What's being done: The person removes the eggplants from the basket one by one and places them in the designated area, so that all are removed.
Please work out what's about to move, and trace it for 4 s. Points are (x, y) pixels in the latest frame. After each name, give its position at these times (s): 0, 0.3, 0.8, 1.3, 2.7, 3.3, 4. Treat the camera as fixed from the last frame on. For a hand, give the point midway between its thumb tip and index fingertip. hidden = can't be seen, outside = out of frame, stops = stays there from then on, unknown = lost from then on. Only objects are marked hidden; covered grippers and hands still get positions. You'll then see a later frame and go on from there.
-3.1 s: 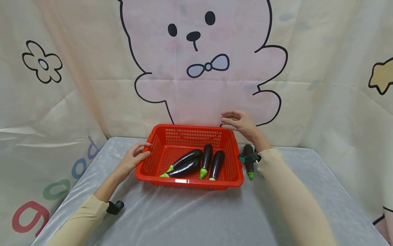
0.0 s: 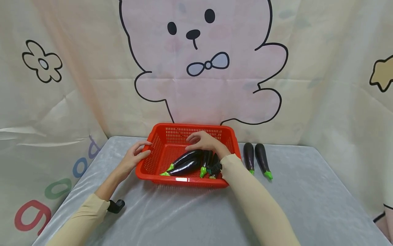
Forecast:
purple eggplant with green stem: (186, 157) (186, 157) (186, 157) (185, 159) (181, 150) (188, 141) (201, 135)
right hand: (189, 145) (192, 147) (189, 151) (187, 156) (185, 148) (193, 140) (208, 132)

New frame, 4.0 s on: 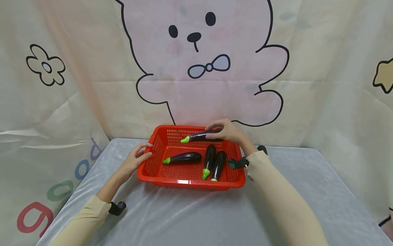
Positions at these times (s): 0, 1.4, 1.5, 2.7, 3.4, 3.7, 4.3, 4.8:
purple eggplant with green stem: (202, 137) (231, 132) (233, 130) (262, 130) (278, 139) (283, 145) (290, 152) (292, 152)
right hand: (209, 134) (239, 125) (241, 125) (272, 124) (286, 133) (291, 139) (302, 144) (305, 141)

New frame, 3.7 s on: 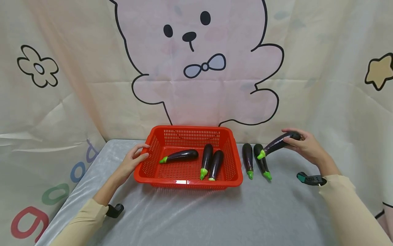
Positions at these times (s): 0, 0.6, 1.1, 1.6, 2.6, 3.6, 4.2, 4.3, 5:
purple eggplant with green stem: (279, 143) (285, 150) (286, 149) (281, 153) (277, 157) (274, 162) (278, 162) stops
right hand: (286, 137) (298, 142) (301, 139) (292, 141) (283, 144) (279, 150) (285, 150) (288, 150) (290, 140)

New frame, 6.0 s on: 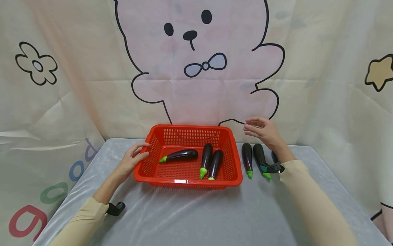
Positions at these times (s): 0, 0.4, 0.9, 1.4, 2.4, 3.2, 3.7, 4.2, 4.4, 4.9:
purple eggplant with green stem: (180, 155) (180, 155) (180, 155) (180, 155) (180, 155) (177, 156) (177, 152) (175, 150) (175, 148) (180, 138)
right hand: (250, 125) (236, 125) (220, 122) (207, 125) (187, 146) (181, 154) (180, 152) (180, 149) (179, 146) (185, 135)

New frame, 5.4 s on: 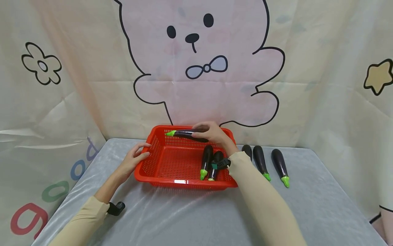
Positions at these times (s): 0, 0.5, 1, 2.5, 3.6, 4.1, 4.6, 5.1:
purple eggplant with green stem: (188, 135) (199, 133) (212, 132) (251, 134) (272, 136) (282, 142) (290, 144) (298, 148)
right hand: (195, 132) (206, 130) (218, 128) (259, 128) (287, 132) (296, 139) (307, 140) (313, 140)

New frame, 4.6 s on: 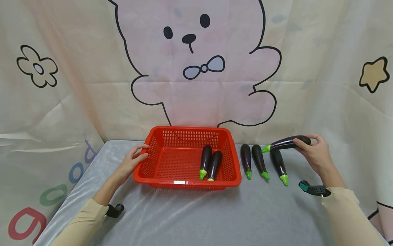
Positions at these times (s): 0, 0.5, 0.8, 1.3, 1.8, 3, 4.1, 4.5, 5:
purple eggplant with green stem: (287, 143) (294, 146) (298, 150) (301, 159) (295, 163) stops
right hand: (305, 138) (311, 138) (310, 137) (310, 145) (300, 150) (299, 147) (262, 122) (242, 119) (224, 121)

